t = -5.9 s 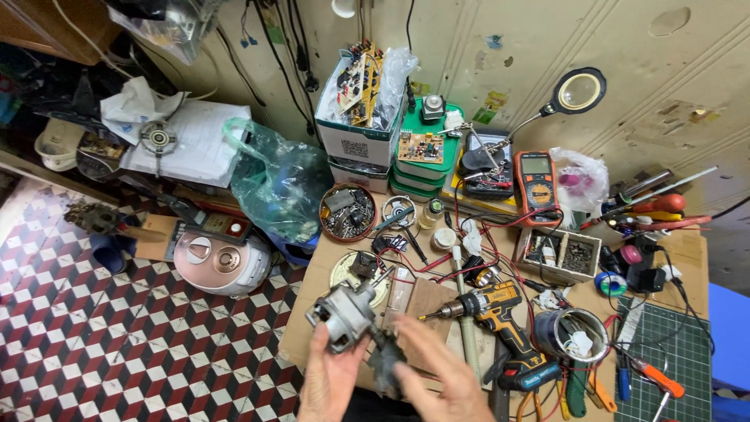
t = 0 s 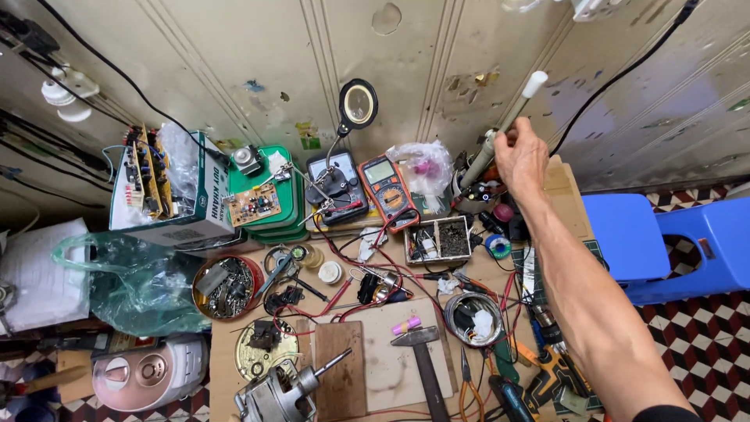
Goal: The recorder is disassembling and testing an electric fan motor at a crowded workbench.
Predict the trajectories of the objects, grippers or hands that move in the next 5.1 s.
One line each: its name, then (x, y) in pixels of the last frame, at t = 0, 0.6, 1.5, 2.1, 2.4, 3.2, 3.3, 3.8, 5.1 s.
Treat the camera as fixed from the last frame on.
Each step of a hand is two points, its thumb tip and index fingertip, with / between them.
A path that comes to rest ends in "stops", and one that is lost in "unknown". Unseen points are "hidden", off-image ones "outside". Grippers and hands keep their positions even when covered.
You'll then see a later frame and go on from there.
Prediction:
grey fan motor: hidden (278, 395) (266, 413) (285, 401) (286, 400) (283, 399) (282, 399) (276, 404) (295, 410)
orange-handled needle-nose pliers: (468, 384) (468, 384) (465, 377) (385, 366) (360, 381) (362, 389) (382, 381) (380, 373) (317, 411)
right hand: (503, 135)/(509, 135) (547, 237)/(561, 224) (467, 391)/(474, 382) (387, 379)/(394, 351) (366, 390)/(370, 369) (375, 388)/(384, 368) (376, 384)/(385, 367) (385, 381)/(391, 363) (379, 359)/(375, 378)

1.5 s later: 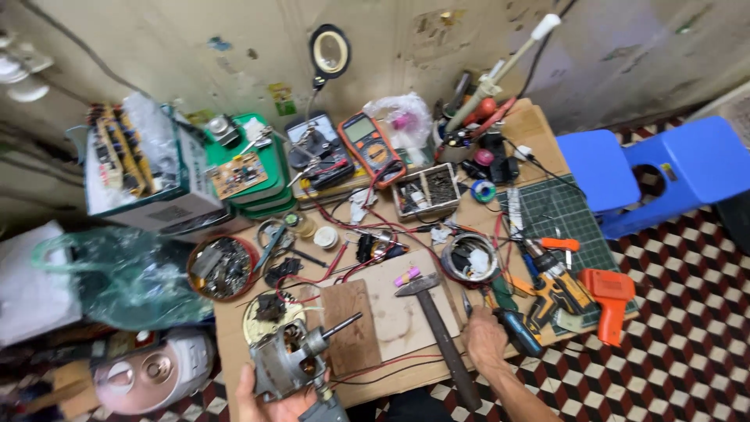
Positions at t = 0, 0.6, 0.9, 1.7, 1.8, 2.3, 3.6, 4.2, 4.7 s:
grey fan motor: (287, 361) (305, 345) (306, 342) (303, 341) (303, 341) (297, 347) (318, 347) (325, 351) (334, 354)
orange-handled needle-nose pliers: (470, 313) (399, 299) (376, 315) (381, 317) (399, 309) (394, 307) (342, 339) stops
left hand: (247, 361)/(290, 334) (271, 348)/(307, 329) (271, 346)/(311, 328) (268, 343)/(307, 328) (268, 343)/(308, 328) (262, 347)/(302, 332) (308, 363)/(307, 326) (309, 399)/(301, 332) (304, 409)/(303, 336)
right hand: (473, 326)/(478, 317) (401, 313)/(404, 288) (382, 325)/(383, 307) (392, 319)/(397, 301) (392, 317)/(398, 302) (398, 317)/(402, 302) (392, 293)/(390, 311) (402, 301)/(393, 309) (412, 316)/(414, 338)

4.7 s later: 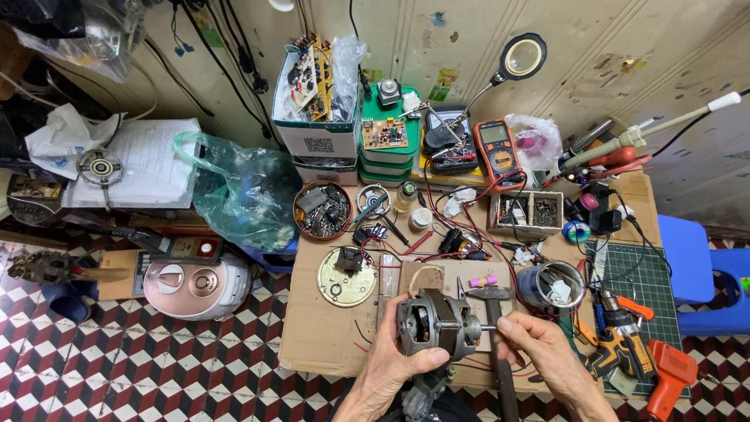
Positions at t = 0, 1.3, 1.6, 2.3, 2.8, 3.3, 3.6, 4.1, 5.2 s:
grey fan motor: (436, 325) (419, 321) (414, 319) (434, 302) (437, 303) (437, 307) (440, 306) (437, 304) (421, 303)
orange-handled needle-nose pliers: (462, 298) (462, 298) (477, 305) (474, 327) (464, 326) (458, 325) (461, 324) (453, 318) (468, 307)
left hand: (440, 352)/(416, 299) (451, 343)/(402, 290) (444, 338)/(393, 287) (460, 326)/(417, 272) (457, 331)/(420, 273) (458, 328)/(423, 279) (456, 326)/(424, 279) (461, 329)/(423, 281) (427, 304)/(413, 285)
right hand: (506, 320)/(500, 341) (502, 302)/(488, 317) (458, 320)/(474, 316) (465, 345)/(468, 331) (464, 336)/(475, 328) (459, 335)/(472, 334) (462, 334)/(475, 333) (459, 332)/(475, 333) (489, 306)/(471, 314)

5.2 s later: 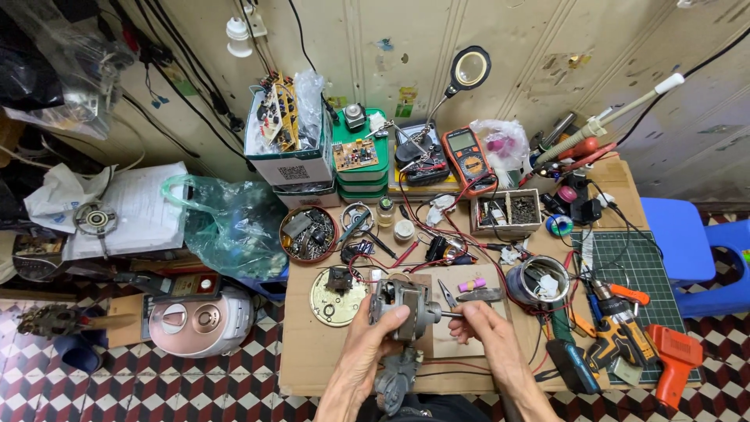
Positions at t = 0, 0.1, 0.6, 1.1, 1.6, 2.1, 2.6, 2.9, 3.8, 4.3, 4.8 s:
grey fan motor: (403, 311) (404, 313) (398, 323) (389, 323) (385, 318) (386, 318) (392, 318) (380, 312) (404, 305) (406, 308) (393, 302)
left hand: (402, 310)/(393, 293) (391, 308)/(396, 294) (378, 321)/(394, 313) (363, 318)/(386, 317) (358, 316)/(386, 316) (357, 311)/(386, 308) (366, 318)/(388, 308) (370, 314)/(370, 292) (412, 353)/(375, 294) (332, 312)/(344, 298) (317, 300)/(336, 288)
right hand: (472, 306)/(457, 316) (467, 314)/(458, 321) (467, 314)/(493, 355) (456, 335)/(458, 332) (448, 326)/(457, 334) (444, 331)/(457, 335) (461, 300)/(474, 346) (454, 307)/(440, 314) (408, 315)/(412, 292) (435, 312)/(404, 294) (426, 293)/(389, 293)

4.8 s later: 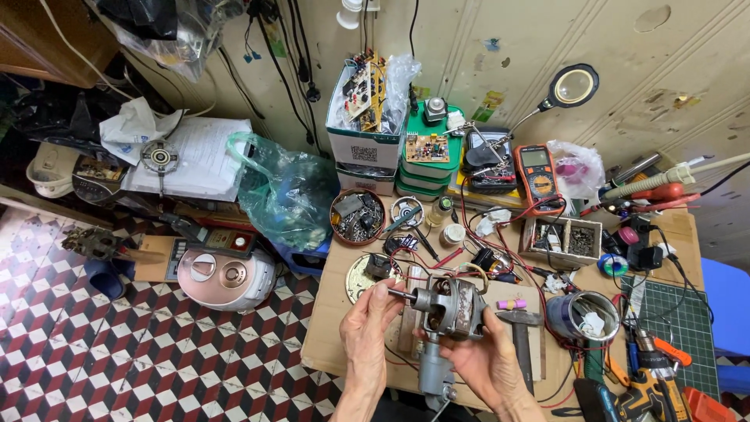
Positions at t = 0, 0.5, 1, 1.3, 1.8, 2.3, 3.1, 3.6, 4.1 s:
grey fan motor: (451, 308) (457, 307) (457, 309) (460, 309) (455, 312) (433, 333) (396, 324) (394, 309) (386, 320)
yellow and black cordless drill: (654, 388) (654, 388) (654, 388) (654, 388) (654, 388) (654, 388) (663, 413) (691, 419) (700, 398)
left hand: (378, 289)/(393, 281) (383, 286)/(390, 281) (393, 289)/(397, 292) (403, 291)/(405, 293) (388, 299)/(399, 291) (386, 311)/(405, 315) (371, 294)/(397, 296) (372, 287)/(396, 289) (371, 316)/(386, 320)
right hand: (490, 308)/(444, 298) (485, 312)/(461, 300) (488, 307)/(462, 302) (495, 303)/(453, 297) (487, 307)/(456, 303) (437, 335)/(446, 312) (625, 410)/outside (642, 414)/(646, 417) (662, 408)/(696, 419)

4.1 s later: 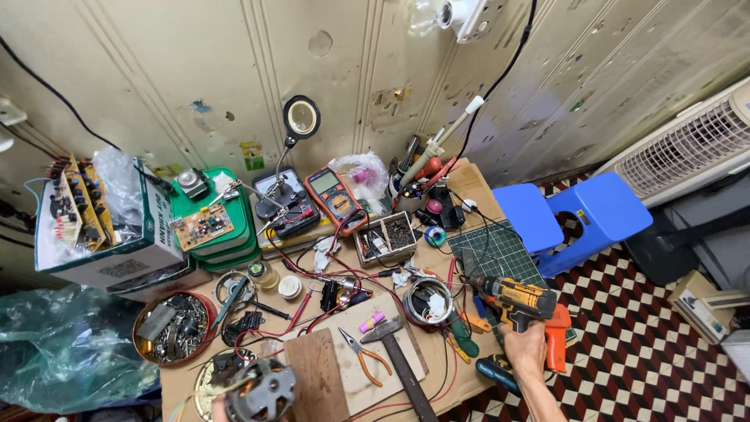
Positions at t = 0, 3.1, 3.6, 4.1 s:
grey fan motor: (260, 394) (299, 354) stops
yellow and black cordless drill: (519, 304) hidden (488, 330) (481, 330)

